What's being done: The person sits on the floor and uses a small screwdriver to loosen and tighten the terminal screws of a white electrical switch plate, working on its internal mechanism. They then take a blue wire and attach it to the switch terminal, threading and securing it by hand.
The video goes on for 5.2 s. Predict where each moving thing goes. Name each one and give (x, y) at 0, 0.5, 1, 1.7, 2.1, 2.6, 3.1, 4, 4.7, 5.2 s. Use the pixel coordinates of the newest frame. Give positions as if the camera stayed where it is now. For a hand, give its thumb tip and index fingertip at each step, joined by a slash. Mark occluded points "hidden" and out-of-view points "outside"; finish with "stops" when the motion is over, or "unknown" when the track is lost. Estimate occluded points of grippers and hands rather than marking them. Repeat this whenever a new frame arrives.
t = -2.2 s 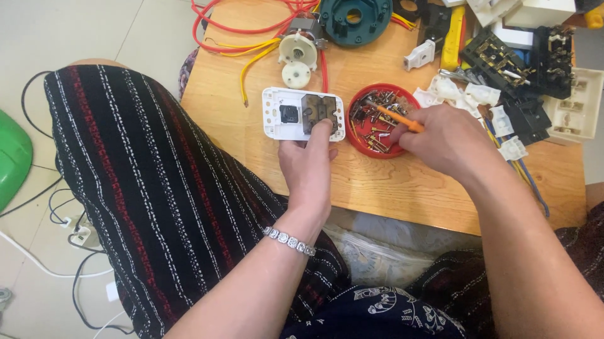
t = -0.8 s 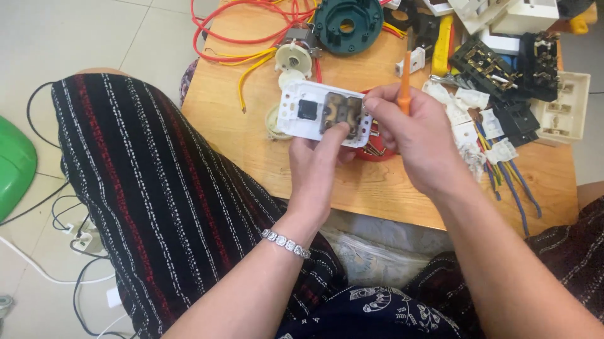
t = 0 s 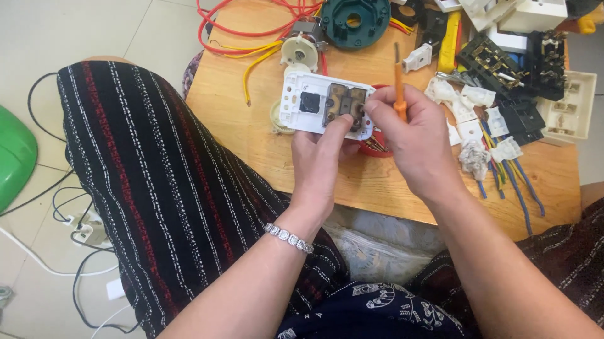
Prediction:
small orange screwdriver: (400, 99) (403, 95) (405, 103) (404, 101) (402, 100) (396, 104) (399, 103) (389, 109) (396, 105) (391, 113)
right hand: (369, 105)/(370, 104) (370, 111)/(367, 111) (368, 117)/(368, 114) (370, 116)/(369, 116) (368, 117)/(369, 117) (367, 115)/(366, 110) (369, 116)/(367, 112) (365, 115)/(365, 115) (377, 121)/(368, 112) (375, 119)/(366, 113)

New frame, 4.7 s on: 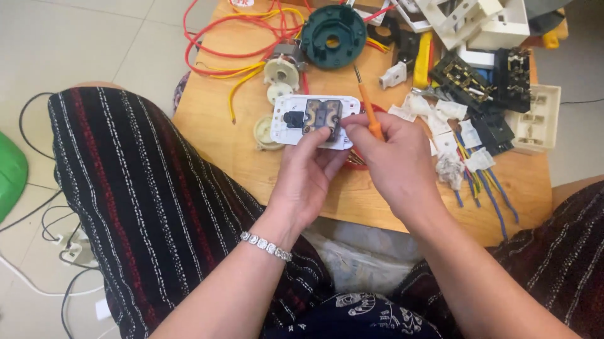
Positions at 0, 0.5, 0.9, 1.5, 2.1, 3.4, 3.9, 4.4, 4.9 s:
white electrical switch plate: (315, 121) (317, 120) (316, 117) (311, 108) (317, 113) (320, 101) (319, 103) (315, 97) (316, 99)
small orange screwdriver: (372, 119) (368, 125) (372, 120) (373, 115) (381, 117) (362, 125) (360, 127) (370, 123) (366, 123)
left hand: (326, 126)/(319, 129) (328, 123)/(321, 127) (326, 121)/(320, 123) (337, 124)/(325, 112) (343, 133)/(326, 115) (331, 131)/(295, 88) (332, 131)/(298, 88) (330, 128)/(285, 90) (332, 128)/(292, 89)
right hand: (355, 133)/(347, 124) (353, 131)/(346, 126) (354, 128)/(346, 121) (346, 121)/(340, 122) (348, 126)/(352, 127) (345, 141)/(340, 133) (347, 141)/(342, 132) (340, 131)/(337, 124) (341, 134)/(334, 126)

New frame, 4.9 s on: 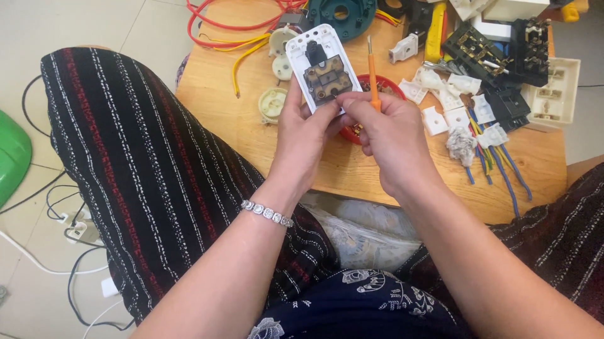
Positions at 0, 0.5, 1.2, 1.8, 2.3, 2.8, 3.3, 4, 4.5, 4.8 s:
white electrical switch plate: (322, 71) (324, 70) (327, 73) (325, 76) (341, 82) (346, 91) stops
small orange screwdriver: (375, 95) (370, 94) (386, 78) (407, 96) (444, 35) (397, 49) (400, 48) (392, 54) (380, 85) (351, 186)
left hand: (339, 101)/(296, 63) (338, 103)/(298, 62) (336, 103)/(316, 64) (328, 100)/(326, 72) (344, 112)/(336, 77) (345, 116)/(342, 88) (347, 116)/(343, 87) (348, 119)/(337, 84) (350, 120)/(341, 88) (350, 120)/(346, 91)
right hand: (348, 106)/(341, 100) (346, 106)/(338, 98) (370, 90)/(365, 77) (403, 78)/(380, 58) (427, 38)/(408, 38) (377, 68)/(372, 67) (376, 67)/(373, 69) (368, 81)/(371, 77) (378, 91)/(364, 71) (371, 114)/(352, 89)

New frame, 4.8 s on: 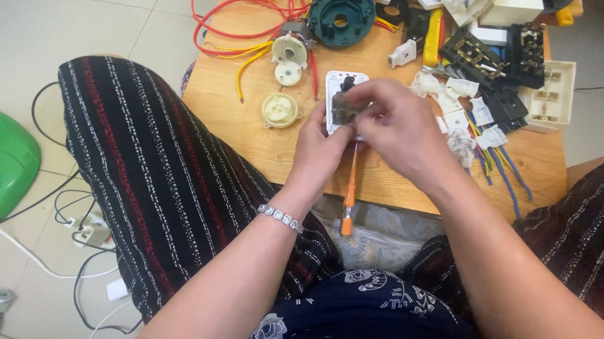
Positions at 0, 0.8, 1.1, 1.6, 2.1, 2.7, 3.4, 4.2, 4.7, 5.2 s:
white electrical switch plate: (346, 105) (323, 93) (332, 98) (333, 96) (334, 96) (336, 97) (338, 101) stops
small orange screwdriver: (350, 193) (390, 173) (389, 96) (423, 46) (388, 65) (381, 69) (377, 71) (374, 72) (381, 70) (384, 66)
left hand: (348, 129)/(344, 102) (327, 118)/(314, 89) (336, 122)/(321, 92) (337, 126)/(319, 88) (338, 124)/(319, 95) (340, 126)/(318, 97) (343, 127)/(320, 99) (343, 129)/(320, 97) (345, 134)/(339, 99) (346, 132)/(340, 100)
right hand: (368, 124)/(349, 100) (383, 164)/(366, 147) (406, 89)/(373, 90) (398, 61)/(389, 58) (368, 78)/(363, 77) (358, 97)/(360, 82) (357, 99)/(360, 90) (357, 101)/(361, 90) (351, 97)/(365, 97) (363, 94)/(366, 84)

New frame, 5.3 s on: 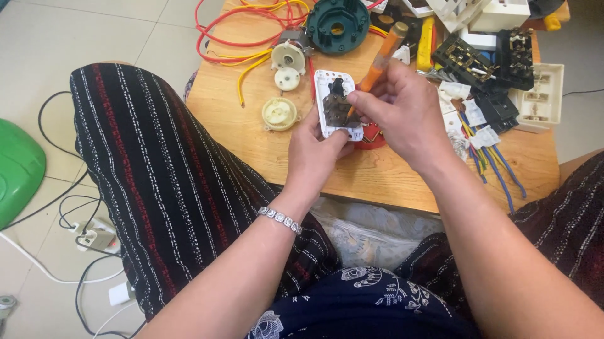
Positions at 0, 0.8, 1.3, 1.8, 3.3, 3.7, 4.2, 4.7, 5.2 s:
white electrical switch plate: (338, 105) (320, 90) (338, 84) (364, 127) (316, 101) (316, 101) (320, 100) stops
small orange screwdriver: (374, 73) (417, 71) (411, 94) (411, 90) (358, 139) (357, 142) (356, 140) (358, 143) (354, 144)
left hand: (344, 134)/(338, 105) (335, 121)/(319, 95) (343, 101)/(317, 89) (375, 134)/(355, 98) (330, 122)/(314, 89) (332, 121)/(315, 88) (333, 123)/(321, 91) stops
right hand: (355, 100)/(364, 79) (390, 79)/(393, 65) (386, 76)/(388, 73) (372, 81)/(381, 79) (360, 150)/(357, 133) (366, 141)/(355, 127) (357, 143)/(350, 139) (364, 136)/(355, 141) (357, 143)/(347, 138)

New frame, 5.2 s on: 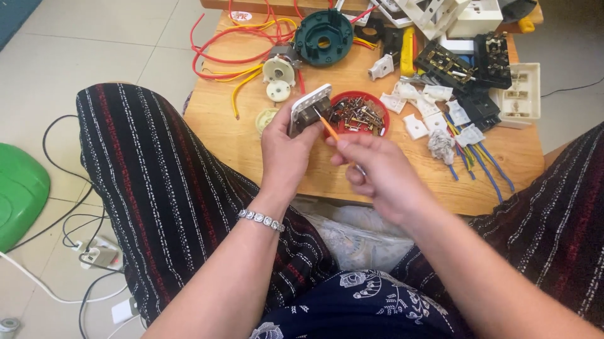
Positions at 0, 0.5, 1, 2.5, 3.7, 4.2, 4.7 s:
white electrical switch plate: (311, 109) (314, 113) (312, 115) (362, 135) (329, 115) (337, 127) (311, 112)
small orange screwdriver: (341, 145) (345, 150) (344, 150) (407, 102) (366, 121) (378, 115) (360, 132)
left hand: (321, 129)/(311, 97) (327, 132)/(316, 100) (326, 133)/(315, 102) (358, 138)/(352, 135) (318, 118)/(318, 119) (315, 118)/(320, 132) (331, 121)/(314, 117)
right hand: (343, 143)/(335, 140) (347, 139)/(336, 148) (350, 135)/(343, 147) (387, 102)/(385, 108) (348, 116)/(348, 124) (363, 107)/(357, 111) (342, 130)/(343, 133)

